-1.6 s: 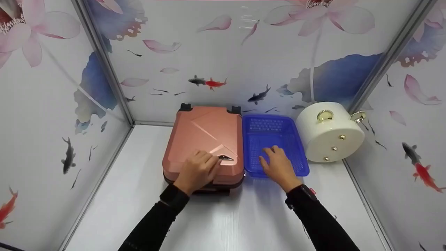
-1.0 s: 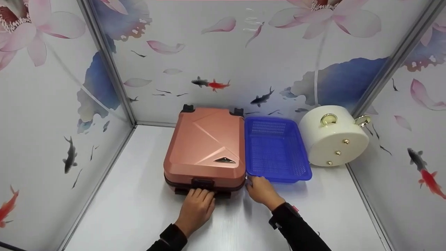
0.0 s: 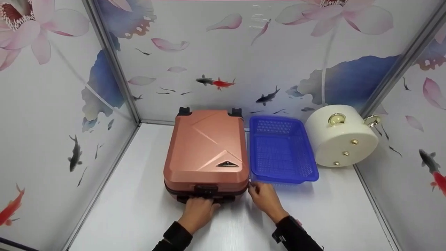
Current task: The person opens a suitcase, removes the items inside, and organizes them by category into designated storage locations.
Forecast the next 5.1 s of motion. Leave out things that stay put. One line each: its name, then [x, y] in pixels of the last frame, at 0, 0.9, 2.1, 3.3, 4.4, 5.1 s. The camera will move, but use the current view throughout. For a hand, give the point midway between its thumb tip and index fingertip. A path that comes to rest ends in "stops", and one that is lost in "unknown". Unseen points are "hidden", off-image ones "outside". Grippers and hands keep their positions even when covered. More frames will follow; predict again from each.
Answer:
left hand: [218, 208] [222, 210] [220, 211] [223, 202] [172, 204] [175, 168]
right hand: [252, 188] [256, 186] [233, 205] [226, 173] [226, 174] [234, 174]

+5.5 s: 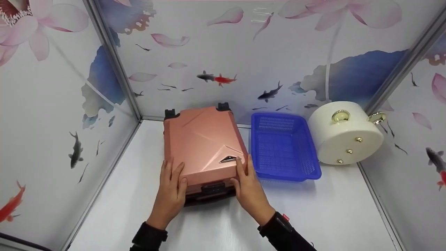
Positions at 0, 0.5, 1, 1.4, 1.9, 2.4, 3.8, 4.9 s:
rose-gold hard-shell suitcase: [205, 151] [202, 152] [199, 150] [197, 149] [198, 149] [196, 146] stops
left hand: [189, 171] [177, 152] [185, 156] [189, 155] [159, 137] [163, 149] [235, 192] [159, 188]
right hand: [237, 167] [223, 175] [219, 175] [229, 168] [215, 174] [229, 157] [228, 158] unknown

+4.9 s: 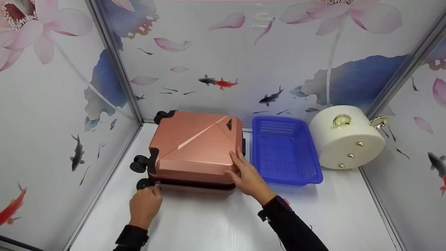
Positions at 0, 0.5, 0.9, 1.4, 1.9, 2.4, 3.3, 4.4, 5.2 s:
left hand: [160, 191] [146, 177] [154, 159] [170, 168] [173, 151] [188, 162] [161, 144] [171, 156] [172, 157]

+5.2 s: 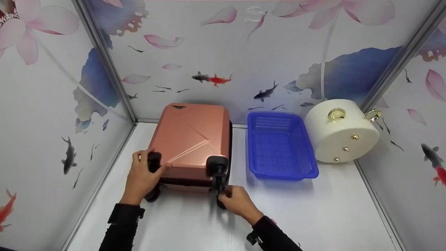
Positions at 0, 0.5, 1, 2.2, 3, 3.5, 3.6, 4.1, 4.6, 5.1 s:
left hand: [166, 157] [166, 157] [166, 157] [166, 158] [167, 165] [187, 189] [186, 188] [181, 188] [155, 185] [151, 176]
right hand: [223, 196] [226, 193] [227, 196] [188, 195] [207, 158] [209, 160] stops

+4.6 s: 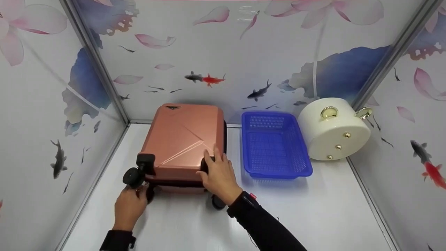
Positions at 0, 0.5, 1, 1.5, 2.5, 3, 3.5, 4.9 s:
rose-gold hard-shell suitcase: [185, 146] [185, 145] [185, 144] [185, 145] [196, 142] [196, 142] [195, 139] [171, 139]
left hand: [149, 187] [144, 178] [140, 176] [145, 157] [182, 164] [188, 164] [190, 163] [132, 150]
right hand: [204, 160] [205, 161] [206, 159] [226, 157] [238, 161] [238, 157] [240, 154] [238, 173]

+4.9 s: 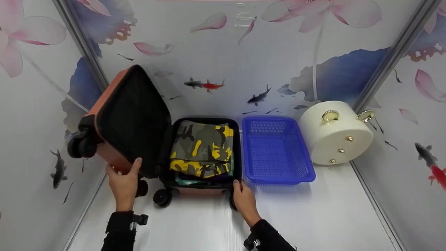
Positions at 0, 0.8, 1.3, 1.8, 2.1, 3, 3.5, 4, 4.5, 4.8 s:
rose-gold hard-shell suitcase: [171, 146] [165, 155] [165, 155] [166, 155] [165, 155] [163, 164] stops
blue plastic basket: [277, 151] [277, 151] [277, 151] [277, 150] [275, 151] [278, 164] [280, 169] stops
left hand: [132, 158] [130, 180] [169, 177] [206, 188] [206, 189] [205, 202] [204, 207] [202, 197] [184, 159] [183, 153]
right hand: [240, 180] [242, 180] [250, 187] [265, 180] [264, 182] [266, 199] [266, 204] [263, 198] [249, 163] [240, 159]

